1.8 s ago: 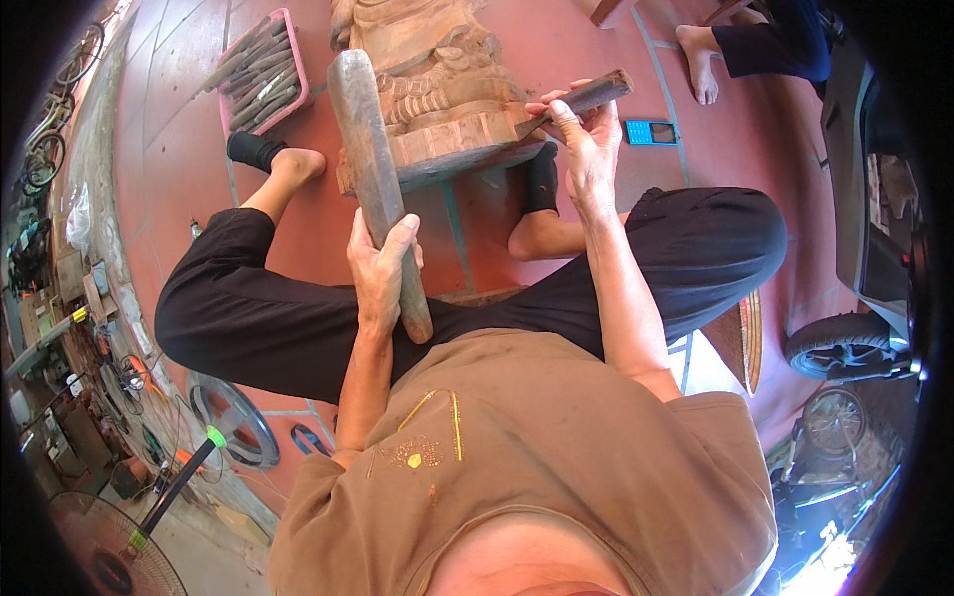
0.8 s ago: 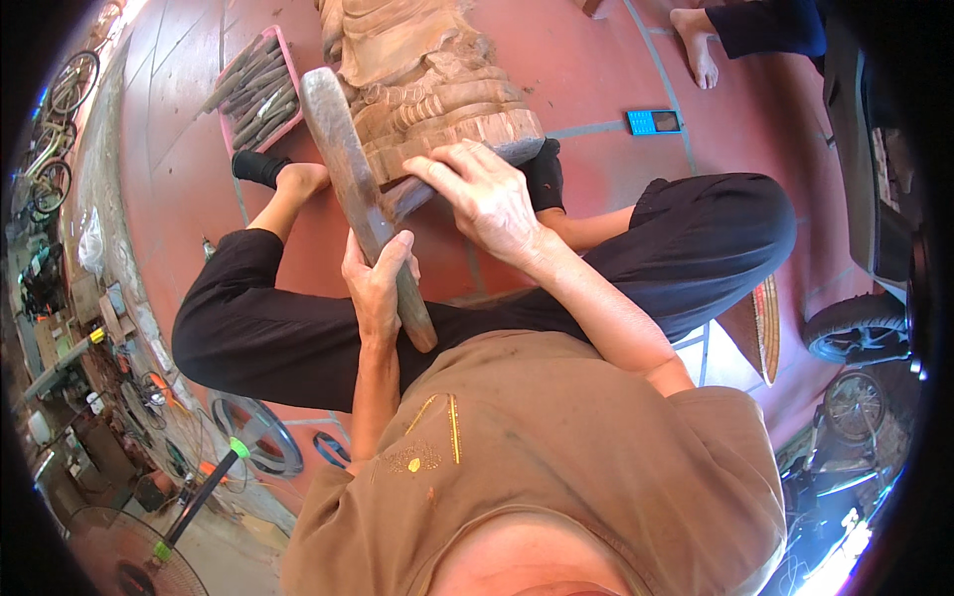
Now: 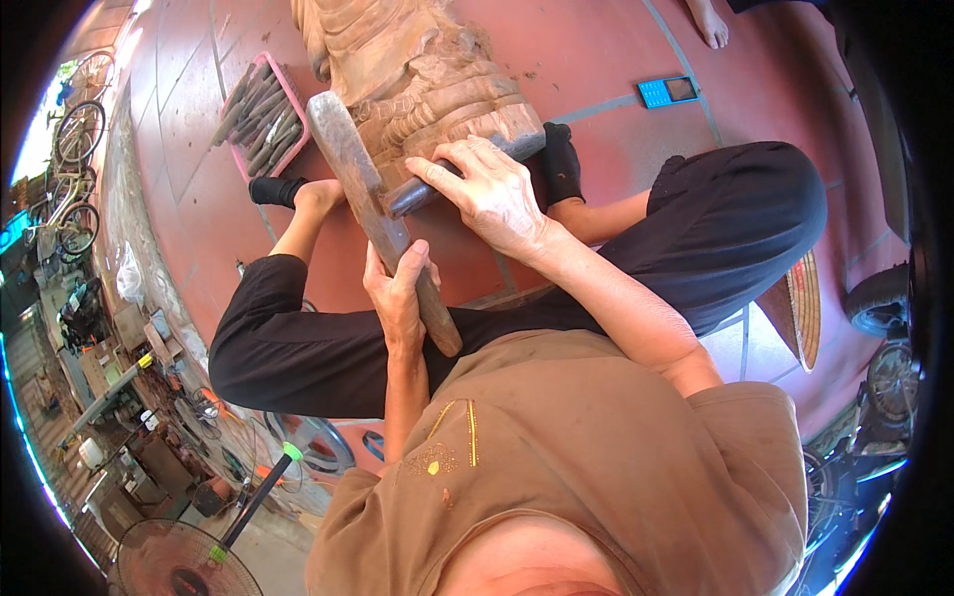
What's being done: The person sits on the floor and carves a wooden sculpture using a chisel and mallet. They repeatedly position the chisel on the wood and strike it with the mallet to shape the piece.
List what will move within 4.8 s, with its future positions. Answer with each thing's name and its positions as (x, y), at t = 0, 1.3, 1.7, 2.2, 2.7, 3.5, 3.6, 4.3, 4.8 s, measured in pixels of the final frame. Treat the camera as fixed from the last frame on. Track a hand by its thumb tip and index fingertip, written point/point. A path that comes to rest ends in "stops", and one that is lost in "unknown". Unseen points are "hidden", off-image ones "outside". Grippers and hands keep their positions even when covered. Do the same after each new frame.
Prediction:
long wooden mallet: (380, 221) (379, 217) (377, 218) (375, 225) (373, 222) (374, 206) (361, 193) (508, 57) (505, 82)
dark-handled chisel: (422, 189) (420, 169) (420, 166) (417, 171) (595, 75) (577, 95) (577, 95) (580, 93) (569, 99)
left hand: (420, 242)/(403, 221) (427, 256)/(400, 226) (417, 256)/(389, 228) (422, 252)/(400, 227) (416, 247)/(399, 221) (417, 245)/(394, 211) (403, 242)/(379, 204) (460, 129)/outside (477, 128)/(521, 16)
right hand: (455, 184)/(415, 160) (447, 176)/(423, 146) (446, 175)/(421, 145) (448, 174)/(421, 147) (572, 73)/(583, 52) (550, 103)/(566, 78) (548, 103)/(565, 78) (550, 103)/(569, 77) (544, 103)/(561, 78)

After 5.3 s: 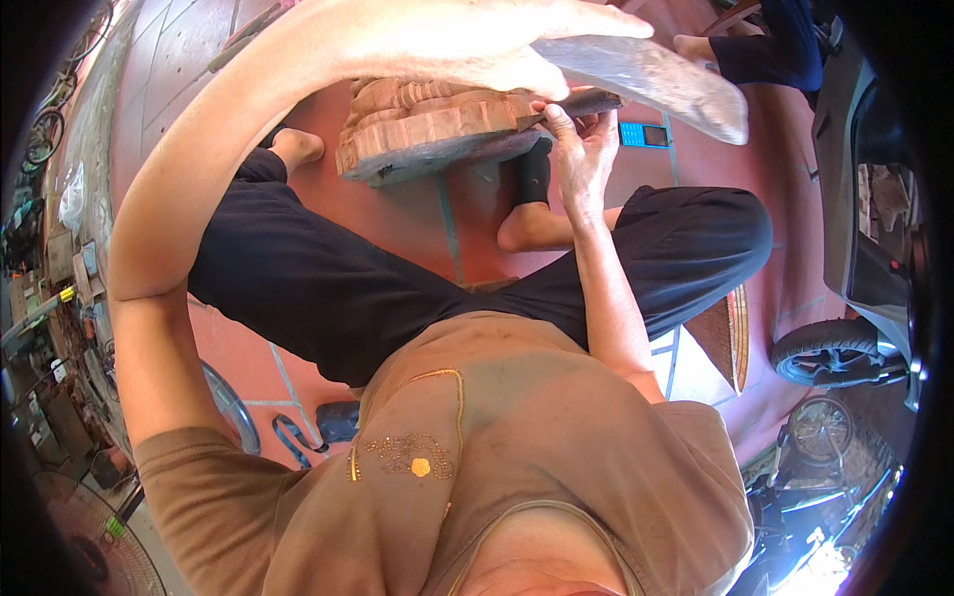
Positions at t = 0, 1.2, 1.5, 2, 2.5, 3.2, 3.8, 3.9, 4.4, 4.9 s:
long wooden mallet: (596, 63) (552, 13) (564, 26) (587, 63) (537, 10) (534, 8) (541, 25) (554, 30) (567, 20) (558, 6)
dark-handled chisel: (572, 107) (583, 102) (573, 99) (574, 103) (578, 99) (571, 83) (554, 79) (566, 82) (558, 76) (573, 89)
left hand: (556, 88)/(624, 25) (505, 44)/outside (535, 70)/outside (546, 82)/(602, 25) (508, 47)/outside (492, 40)/outside (517, 61)/(572, 6) (522, 57)/(586, 7) (526, 54)/(577, 2) (516, 40)/outside
right hand: (550, 105)/(570, 93) (561, 99)/(581, 88) (554, 97)/(576, 85) (554, 98)/(574, 85) (564, 93)/(580, 87) (545, 85)/(568, 70) (536, 81)/(558, 69) (544, 82)/(565, 71) (538, 80)/(556, 69) (558, 83)/(574, 76)

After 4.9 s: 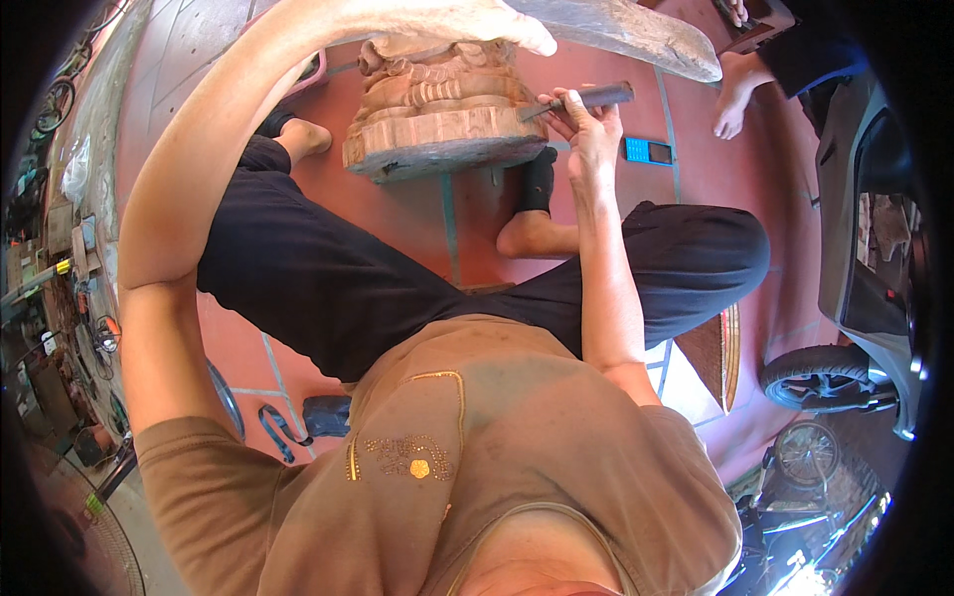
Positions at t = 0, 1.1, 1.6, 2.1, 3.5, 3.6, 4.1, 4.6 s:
long wooden mallet: (574, 16) (563, 35) (524, 20) (332, 84) (544, 46) (559, 35) (562, 35) (548, 19)
dark-handled chisel: (580, 100) (565, 84) (571, 103) (563, 94) (546, 88) (563, 92) (558, 91) (551, 89)
left hand: (530, 47)/outside (532, 64)/(584, 7) (496, 54)/outside (439, 29)/outside (529, 67)/(587, 16) (517, 54)/(582, 10) (519, 54)/(588, 10) (511, 40)/outside
right hand: (566, 92)/(582, 87) (540, 85)/(559, 76) (561, 95)/(575, 89) (541, 89)/(563, 80) (526, 89)/(549, 75) (532, 89)/(555, 76) (537, 88)/(558, 78) (528, 88)/(550, 78)

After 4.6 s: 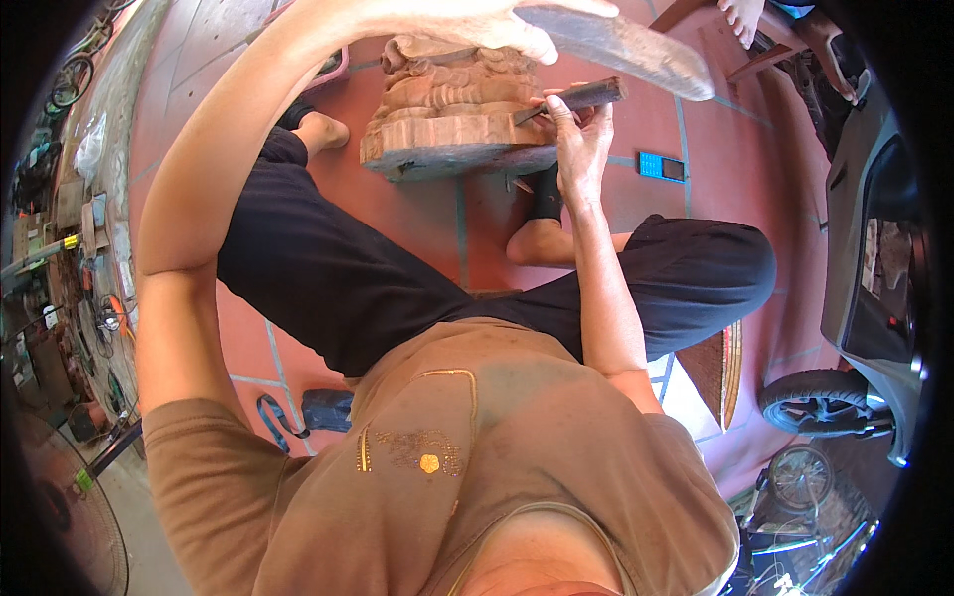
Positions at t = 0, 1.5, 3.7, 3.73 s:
long wooden mallet: (574, 31) (624, 59) (591, 78) (601, 74)
dark-handled chisel: (572, 100) (582, 116) (576, 125) (576, 123)
left hand: (538, 50)/(599, 7) (568, 86)/(641, 36) (541, 99)/(629, 58) (542, 96)/(631, 53)
right hand: (550, 98)/(572, 89) (559, 111)/(581, 101) (559, 119)/(580, 107) (557, 120)/(578, 108)

